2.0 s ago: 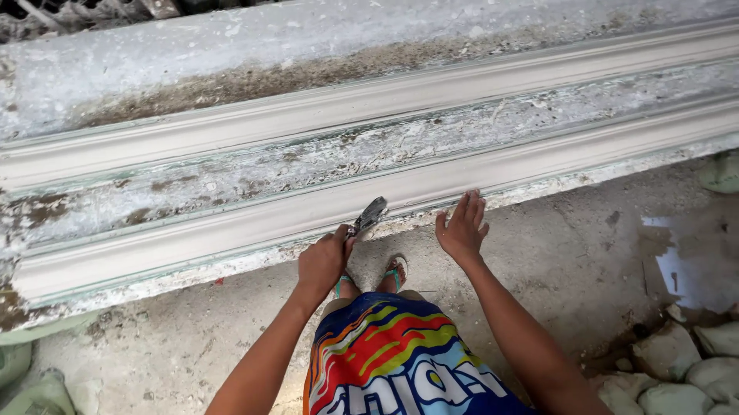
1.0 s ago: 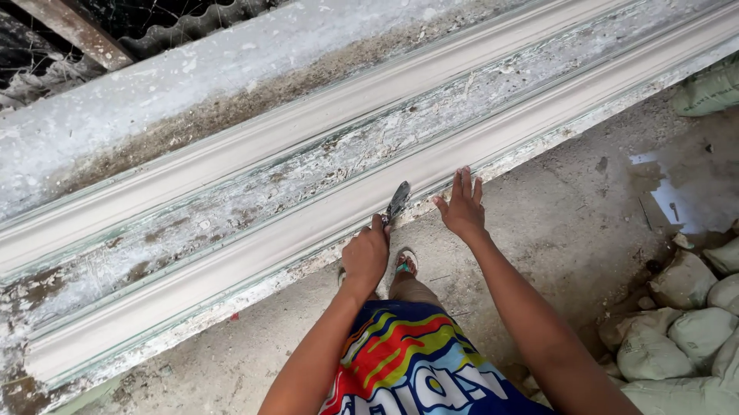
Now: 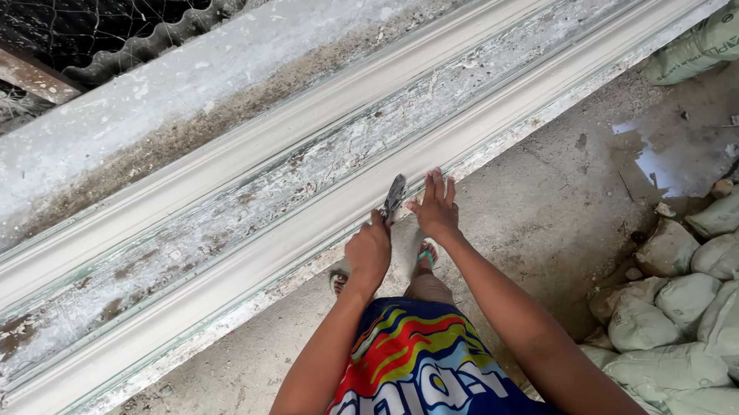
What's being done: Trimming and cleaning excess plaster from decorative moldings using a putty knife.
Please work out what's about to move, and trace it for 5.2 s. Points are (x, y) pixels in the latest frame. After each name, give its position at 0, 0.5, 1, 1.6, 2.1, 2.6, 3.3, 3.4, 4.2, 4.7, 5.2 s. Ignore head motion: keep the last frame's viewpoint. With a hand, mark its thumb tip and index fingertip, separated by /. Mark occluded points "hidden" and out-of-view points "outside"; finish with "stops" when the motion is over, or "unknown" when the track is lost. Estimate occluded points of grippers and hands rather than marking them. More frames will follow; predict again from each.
putty knife with yellow and purple handle: (391, 204) (399, 186) (397, 189) (427, 169) (436, 160) (451, 151) (465, 146) (459, 145) (477, 141) (469, 150) (474, 148)
left hand: (388, 223)/(375, 213) (397, 209)/(383, 200) (398, 207)/(384, 200) (428, 188)/(413, 182) (435, 180)/(418, 174) (449, 172)/(436, 166) (458, 170)/(447, 151) (449, 176)/(449, 154) (472, 168)/(474, 158) (473, 178)/(470, 166) (480, 175)/(475, 163)
right hand: (409, 205)/(430, 173) (433, 207)/(435, 179) (471, 155)/(476, 124) (468, 157)/(474, 126) (471, 157)/(476, 127) (475, 158)/(477, 130) (484, 168)/(486, 138) (486, 166)/(495, 134) (513, 137)/(523, 109) (536, 123)/(548, 95) (538, 128)/(550, 93)

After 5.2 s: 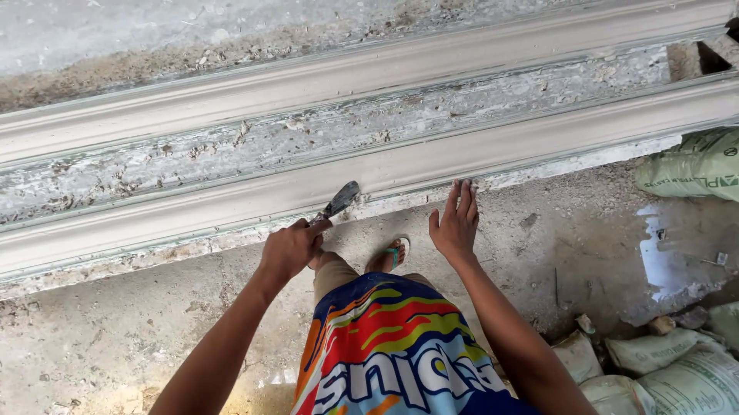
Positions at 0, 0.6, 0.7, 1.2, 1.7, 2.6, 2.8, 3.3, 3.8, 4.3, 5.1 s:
putty knife with yellow and purple handle: (333, 206) (331, 204) (346, 202) (371, 198) (394, 194) (423, 191) (416, 191) (439, 186) (437, 184) (430, 184) (413, 213)
left hand: (320, 237)/(327, 222) (314, 234)/(326, 222) (331, 231)/(340, 218) (357, 224)/(365, 215) (379, 221)/(389, 211) (410, 217)/(418, 207) (402, 218)/(412, 207) (418, 213)/(431, 202) (414, 207)/(428, 199) (408, 208)/(420, 201) (404, 240)/(410, 229)
right hand: (435, 212)/(460, 182) (439, 215)/(458, 182) (439, 215)/(459, 182) (440, 210)/(464, 179) (444, 212)/(461, 178) (459, 203)/(488, 172) (461, 203)/(492, 173) (465, 206)/(493, 175) (461, 205)/(487, 177) (461, 206)/(484, 178) (529, 200)/(552, 172)

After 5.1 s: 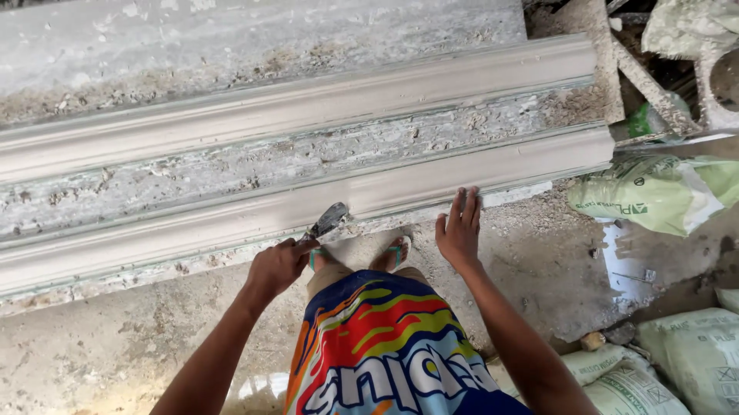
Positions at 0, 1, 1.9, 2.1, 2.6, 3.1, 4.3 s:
putty knife with yellow and purple handle: (320, 227) (369, 216) (404, 201) (395, 202) (407, 200) (416, 196) (471, 185)
left hand: (307, 254)/(317, 242) (357, 241)/(363, 233) (392, 226)/(399, 217) (383, 228)/(388, 218) (395, 226)/(399, 218) (403, 221)/(408, 213) (457, 208)/(465, 201)
right hand: (441, 216)/(461, 190) (440, 216)/(465, 191) (443, 220)/(461, 187) (442, 220)/(458, 188) (472, 212)/(496, 182) (471, 194)/(519, 173) (473, 193)/(521, 171)

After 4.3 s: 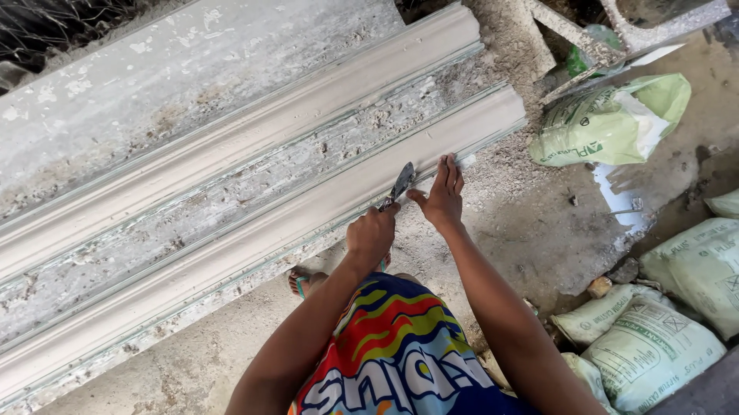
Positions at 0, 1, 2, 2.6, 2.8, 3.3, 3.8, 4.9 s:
putty knife with yellow and purple handle: (396, 190) (409, 179) (462, 155) (517, 129) (520, 126) (515, 99) (447, 100) (266, 251)
left hand: (390, 217)/(397, 207) (398, 207)/(405, 197) (455, 182)/(457, 176) (513, 150)/(509, 153) (515, 149)/(512, 151) (501, 115)/(505, 88) (430, 120)/(436, 111) (267, 264)/(258, 266)
right hand: (407, 193)/(445, 157) (406, 191)/(464, 167) (429, 187)/(470, 169) (414, 193)/(440, 184) (416, 194)/(422, 190) (417, 200)/(469, 179) (422, 194)/(476, 174) (318, 255)/(316, 220)

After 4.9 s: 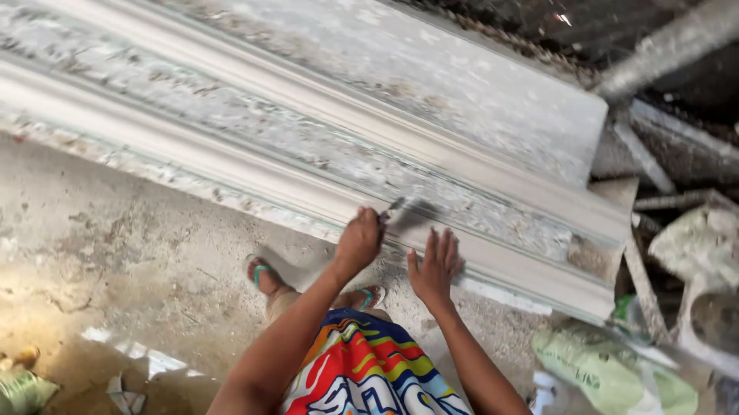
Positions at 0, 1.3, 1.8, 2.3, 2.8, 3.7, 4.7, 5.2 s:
putty knife with yellow and purple handle: (388, 213) (37, 130) outside outside outside outside outside outside
left hand: (380, 222)/(369, 216) (26, 140)/(47, 144) outside outside outside outside outside outside
right hand: (412, 252)/(436, 230) (75, 81)/(85, 91) (9, 0)/(23, 10) outside outside outside (109, 0)/outside (110, 3)/outside

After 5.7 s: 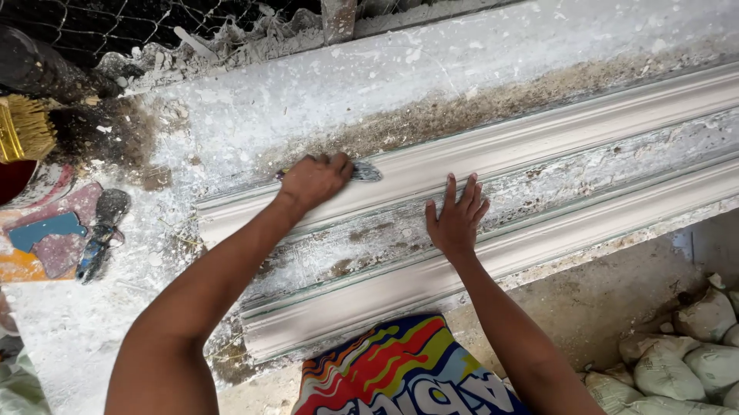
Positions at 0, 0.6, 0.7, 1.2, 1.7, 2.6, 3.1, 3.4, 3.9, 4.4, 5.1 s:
putty knife with yellow and purple handle: (356, 172) (372, 165) (358, 167) (374, 163) (396, 158) (372, 169) (371, 173) (369, 168) (369, 169) (378, 163) (405, 160)
left hand: (323, 179)/(343, 162) (342, 171)/(355, 161) (328, 173)/(342, 163) (339, 165)/(356, 158) (369, 160)/(378, 152) (355, 179)/(365, 162) (354, 184)/(362, 162) (354, 183)/(360, 159) (354, 181)/(361, 161) (352, 182)/(370, 156) (392, 171)/(403, 153)
right hand: (429, 201)/(452, 176) (430, 202)/(452, 175) (430, 201)/(453, 174) (430, 201)/(454, 175) (430, 201)/(454, 174) (428, 200)/(451, 173) (426, 202)/(451, 175) (464, 209)/(474, 175) (543, 174)/(562, 148) stops

